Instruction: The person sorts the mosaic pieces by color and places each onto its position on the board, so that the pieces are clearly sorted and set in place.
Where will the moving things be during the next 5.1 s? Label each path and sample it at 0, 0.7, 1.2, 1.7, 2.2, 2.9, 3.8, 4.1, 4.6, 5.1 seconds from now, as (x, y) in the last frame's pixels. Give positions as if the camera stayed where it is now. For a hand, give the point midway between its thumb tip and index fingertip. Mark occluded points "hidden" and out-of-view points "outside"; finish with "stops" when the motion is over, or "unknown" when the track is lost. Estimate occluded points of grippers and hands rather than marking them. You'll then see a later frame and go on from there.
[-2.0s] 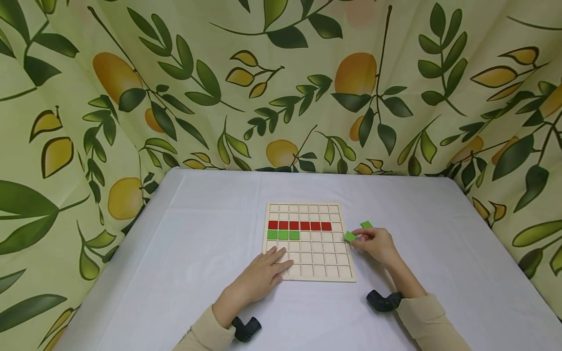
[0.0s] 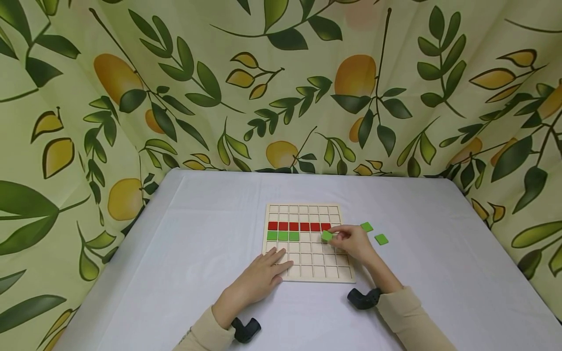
green square tile: (327, 236) (321, 235) (317, 235) (313, 235) (311, 235) (308, 236) stops
right hand: (334, 239) (327, 238) (322, 238) (319, 239) (316, 238) stops

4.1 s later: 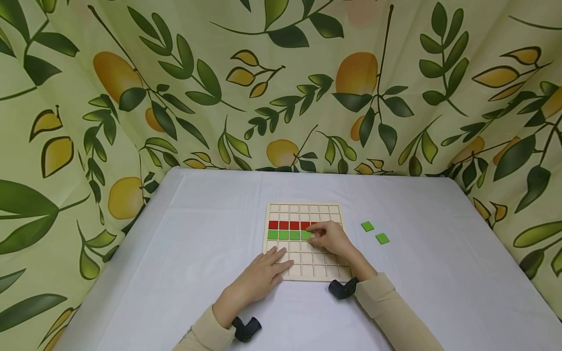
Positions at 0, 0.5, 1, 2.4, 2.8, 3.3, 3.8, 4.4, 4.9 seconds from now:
right hand: (310, 238) (310, 238) (313, 239) (341, 238) (351, 235) (364, 235) (376, 234) (386, 237) (389, 240)

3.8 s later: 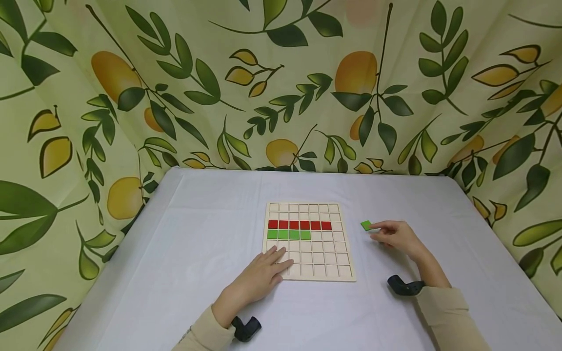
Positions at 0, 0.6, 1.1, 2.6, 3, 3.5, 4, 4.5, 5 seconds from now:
green square tile: (382, 237) (382, 237) (381, 238) (379, 236) (376, 237) (370, 237) (364, 236) (357, 237) (349, 236)
right hand: (376, 233) (385, 236) (388, 239) (388, 239) (385, 240) (378, 240) (372, 239) (366, 240) (357, 240)

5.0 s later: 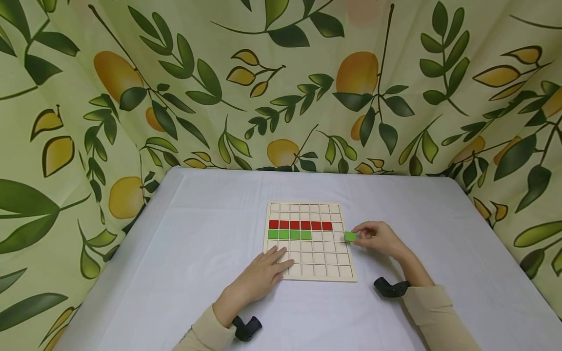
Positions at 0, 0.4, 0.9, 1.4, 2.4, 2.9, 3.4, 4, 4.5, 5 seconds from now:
green square tile: (350, 236) (343, 236) (337, 236) (332, 236) (324, 235) (320, 235) stops
right hand: (358, 240) (351, 240) (344, 240) (338, 239) (330, 238) (326, 238) (324, 238) (323, 237) (324, 237) (329, 236)

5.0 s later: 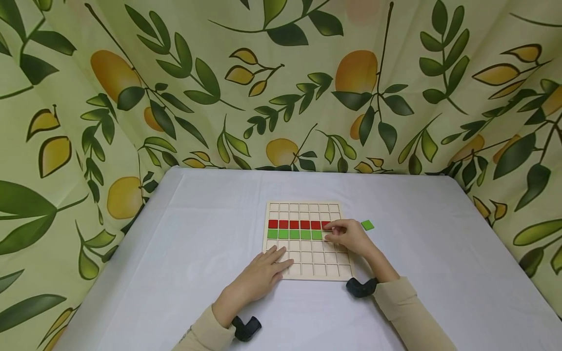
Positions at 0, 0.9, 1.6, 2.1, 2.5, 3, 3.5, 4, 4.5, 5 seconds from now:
right hand: (329, 235) (342, 232) (356, 228) (367, 227) (376, 226) stops

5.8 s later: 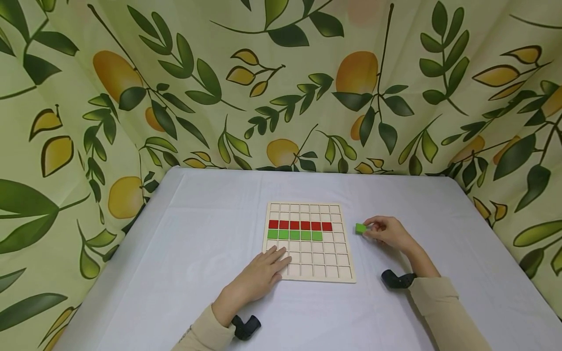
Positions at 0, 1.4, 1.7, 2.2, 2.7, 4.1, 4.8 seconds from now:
green square tile: (361, 228) (349, 234) (348, 235) (344, 237) (340, 237) (330, 237) hidden
right hand: (369, 231) (358, 238) (356, 239) (351, 240) (347, 241) (337, 239) unknown

